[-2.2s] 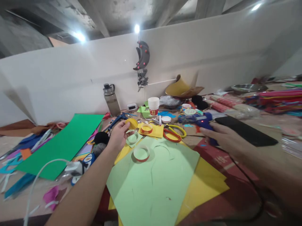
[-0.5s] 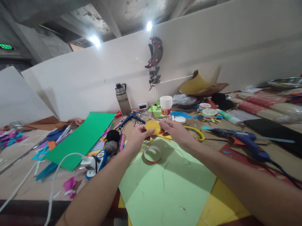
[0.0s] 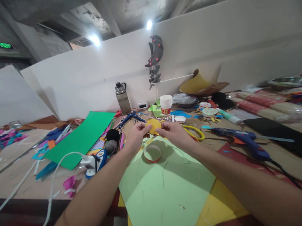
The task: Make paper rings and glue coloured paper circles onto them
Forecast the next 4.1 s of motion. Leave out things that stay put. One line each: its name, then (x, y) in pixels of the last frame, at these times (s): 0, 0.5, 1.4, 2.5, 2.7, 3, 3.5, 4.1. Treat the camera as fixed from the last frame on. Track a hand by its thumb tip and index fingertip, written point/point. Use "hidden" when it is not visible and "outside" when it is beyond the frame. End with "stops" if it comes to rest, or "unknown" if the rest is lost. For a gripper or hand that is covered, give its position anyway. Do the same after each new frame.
yellow paper circle: (153, 127) (155, 129) (158, 131) (160, 127) (160, 128) (156, 129) stops
light green paper ring: (148, 140) (148, 140) (148, 140) (143, 137) (144, 137) (145, 132) (150, 129) (156, 126)
left hand: (152, 124)/(148, 129) (153, 125)/(150, 130) (156, 127)/(154, 133) (147, 145)/(146, 129) (147, 145)/(147, 129) (149, 139)/(147, 124) (158, 138)/(153, 121) (157, 129)/(150, 119)
right hand: (155, 128)/(162, 134) (157, 127)/(163, 133) (157, 123)/(159, 129) (163, 125)/(162, 122) (162, 126)/(161, 123) (159, 127)/(159, 124) (157, 127)/(156, 122) (160, 126)/(154, 117)

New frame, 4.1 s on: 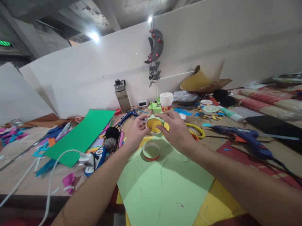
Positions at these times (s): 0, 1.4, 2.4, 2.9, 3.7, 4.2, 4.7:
left hand: (155, 127)/(149, 117) (155, 128)/(153, 128) (152, 121)/(151, 122) (154, 123)/(153, 123) (157, 125)/(157, 125) (153, 122)/(151, 123) (156, 123)/(153, 121)
right hand: (158, 124)/(153, 115) (158, 127)/(159, 118) (159, 123)/(155, 121) (161, 122)/(159, 119) (159, 127)/(156, 125) (161, 122)/(159, 122) (157, 129)/(154, 124)

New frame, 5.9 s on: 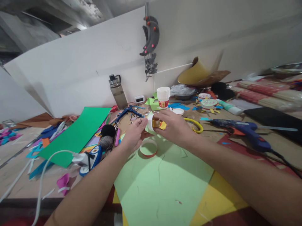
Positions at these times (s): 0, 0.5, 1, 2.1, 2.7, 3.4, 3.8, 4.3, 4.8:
yellow paper circle: (154, 124) (153, 120) (153, 117) hidden hidden hidden (149, 119) (154, 125) (154, 126)
light green paper ring: (151, 123) (155, 120) (148, 119) (154, 122) (153, 122) (153, 121) (146, 117) (151, 122) (151, 125)
left hand: (148, 117)/(149, 122) (157, 126)/(153, 119) (152, 122)/(150, 116) (149, 120)/(151, 122) (155, 129)/(152, 120) (154, 127)/(153, 120) (149, 119)/(149, 119) (155, 121)/(155, 122) (154, 122)/(156, 123)
right hand: (156, 126)/(153, 121) (156, 124)/(152, 117) (155, 120)/(149, 119) (154, 125)/(147, 117) (151, 123)/(148, 121) (152, 119)/(152, 118) (153, 123)/(150, 121) (158, 124)/(152, 120) (158, 125)/(154, 122)

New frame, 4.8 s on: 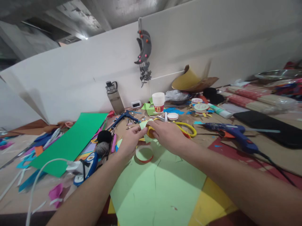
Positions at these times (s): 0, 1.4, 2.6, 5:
yellow paper circle: (150, 132) (152, 126) (149, 130) (134, 126)
light green paper ring: (146, 130) (144, 135) (141, 138) (141, 138)
left hand: (149, 127)/(151, 128) (146, 128)/(143, 131) (147, 127)/(146, 132) (139, 126)/(135, 123)
right hand: (154, 130)/(149, 128) (152, 123)/(154, 118) (150, 123)/(152, 128) (187, 120)/(182, 120)

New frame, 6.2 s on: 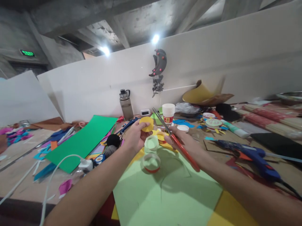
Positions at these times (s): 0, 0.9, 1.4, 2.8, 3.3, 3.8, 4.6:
yellow paper circle: (146, 124) (151, 129) (151, 129) (152, 129) (153, 129) (153, 129) (151, 128)
left hand: (150, 124)/(146, 121) (155, 127)/(151, 124) stops
right hand: (164, 138)/(161, 132) (162, 138)/(161, 137) (161, 139)/(161, 139) (161, 138)/(160, 139) (161, 140)/(159, 136) (160, 139)/(160, 139) (161, 140)/(161, 140)

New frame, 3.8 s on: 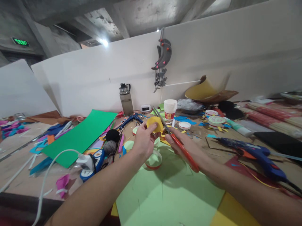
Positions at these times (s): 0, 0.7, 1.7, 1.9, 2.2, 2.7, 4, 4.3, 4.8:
right hand: (163, 135)/(161, 134) (163, 136)/(163, 136) (163, 136)/(163, 137) (164, 136)/(164, 137) (164, 135)/(164, 138) (163, 137)/(164, 136) (164, 137)/(165, 140) stops

